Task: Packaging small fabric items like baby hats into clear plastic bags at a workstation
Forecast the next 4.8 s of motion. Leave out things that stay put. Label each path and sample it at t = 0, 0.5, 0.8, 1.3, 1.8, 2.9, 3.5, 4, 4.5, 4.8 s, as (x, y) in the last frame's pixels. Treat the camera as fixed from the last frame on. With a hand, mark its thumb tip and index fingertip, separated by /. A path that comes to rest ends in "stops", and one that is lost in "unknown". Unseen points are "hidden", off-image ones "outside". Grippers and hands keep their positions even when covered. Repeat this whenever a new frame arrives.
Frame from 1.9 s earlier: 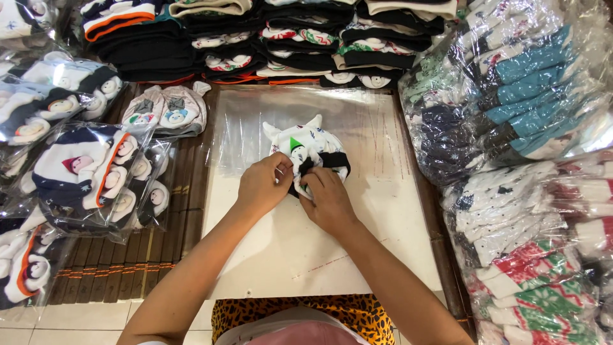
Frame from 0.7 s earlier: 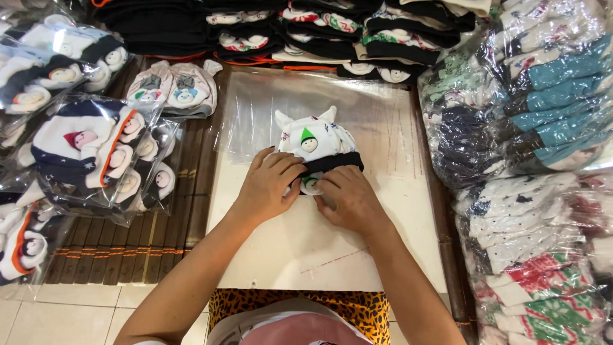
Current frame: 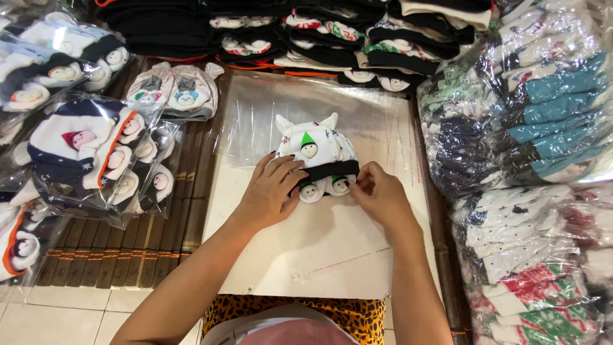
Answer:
white baby hat and booties set with black brim: (316, 153) (314, 152) (314, 153) (312, 154) (312, 156) (314, 157) (315, 157) (309, 160) (312, 167) (314, 175)
left hand: (298, 188)/(307, 174) (299, 190)/(311, 175) (298, 186)/(310, 172) (295, 182)/(307, 169) (300, 188)/(309, 177) (287, 172)/(274, 173) (294, 181)/(279, 175) (279, 180)/(272, 155) (299, 188)/(280, 156) (304, 194)/(286, 160)
right hand: (349, 187)/(358, 183) (350, 186)/(358, 182) (315, 205)/(315, 188) (314, 199)/(311, 191) (351, 174)/(347, 165) (357, 168)/(359, 168) (353, 170)/(358, 174) (347, 170)/(358, 172) (341, 176)/(359, 164) (333, 176)/(358, 156)

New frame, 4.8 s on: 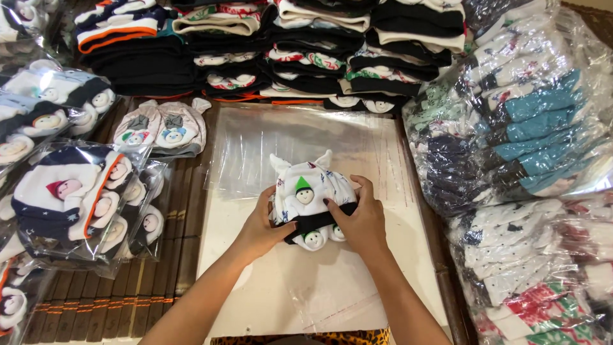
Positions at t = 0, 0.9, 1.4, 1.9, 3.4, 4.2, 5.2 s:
white baby hat and booties set with black brim: (309, 200) (313, 199) (313, 201) (319, 189) (344, 180) (340, 181) (369, 201)
left hand: (300, 221)/(281, 186) (296, 215)/(273, 183) (309, 216)/(292, 168) (323, 221)/(308, 175) (279, 270)/(294, 247) (270, 260)/(273, 239) (289, 243)/(283, 244)
right hand: (329, 201)/(353, 179) (335, 202)/(353, 179) (315, 230)/(317, 209) (326, 217)/(327, 192) (351, 195)/(360, 181) (350, 196)/(359, 181) (388, 232)/(395, 203)

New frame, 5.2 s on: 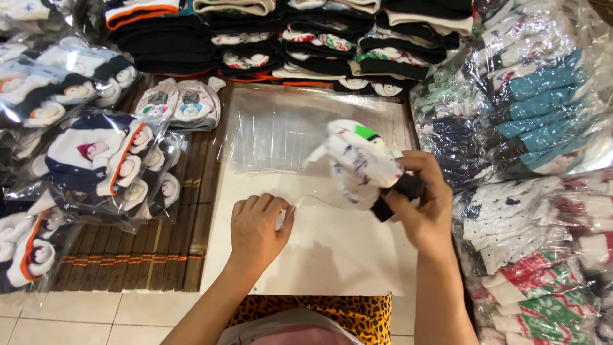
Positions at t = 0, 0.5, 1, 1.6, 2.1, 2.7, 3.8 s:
white baby hat and booties set with black brim: (366, 168) (324, 255) (351, 242) (352, 252) (343, 233) (327, 159) (327, 194)
clear plastic bag: (330, 220) (330, 219) (336, 218) (333, 216) (331, 207) (313, 151) (317, 159)
left hand: (291, 212)/(285, 212) (293, 213)/(288, 211) (294, 212)/(289, 215) (291, 212)/(293, 207) (288, 212)/(295, 194) (291, 177)/(290, 170) (294, 173)/(293, 170)
right hand: (383, 197)/(390, 169) (371, 282)/(349, 260) (382, 266)/(377, 243) (393, 274)/(378, 256) (382, 255)/(371, 233) (347, 171)/(343, 147) (348, 191)/(350, 181)

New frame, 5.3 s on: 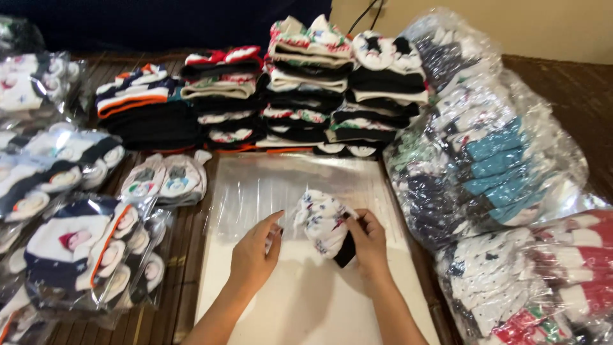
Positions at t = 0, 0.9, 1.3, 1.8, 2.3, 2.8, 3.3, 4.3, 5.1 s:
white baby hat and booties set with black brim: (326, 225) (313, 246) (304, 249) (302, 251) (302, 265) (300, 280) (290, 275) (313, 257) (301, 255)
clear plastic bag: (302, 211) (289, 206) (296, 216) (299, 225) (295, 250) (296, 272) (287, 266) (311, 257) (301, 258)
left hand: (278, 236)/(282, 218) (267, 233)/(267, 208) (271, 235)/(273, 217) (284, 244)/(289, 237) (297, 262)/(304, 251) (278, 305)/(268, 281) (279, 312)/(279, 290) (298, 290)/(311, 270) (293, 309)/(305, 286)
right hand: (346, 220)/(346, 219) (324, 242)/(323, 237) (313, 251)/(313, 244) (307, 254)/(308, 248) (301, 275)/(312, 257) (334, 295)/(354, 262) (295, 330)/(309, 286) (335, 289)/(339, 276) (305, 300)/(321, 265)

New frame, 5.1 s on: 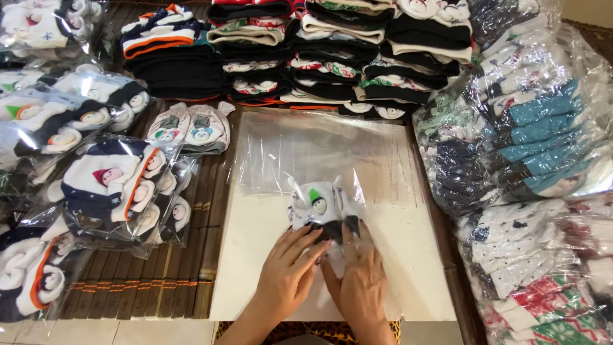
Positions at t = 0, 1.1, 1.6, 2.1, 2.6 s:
clear plastic bag: (324, 216) (327, 223) (320, 217) (323, 203) (320, 203)
left hand: (315, 262)/(329, 242) (300, 262)/(299, 232) (305, 269)/(293, 227) (295, 244)/(293, 222) (278, 249)/(276, 234)
right hand: (324, 256)/(343, 224) (377, 263)/(394, 226) (354, 262)/(359, 232) (349, 253)/(358, 234) (365, 251)/(364, 230)

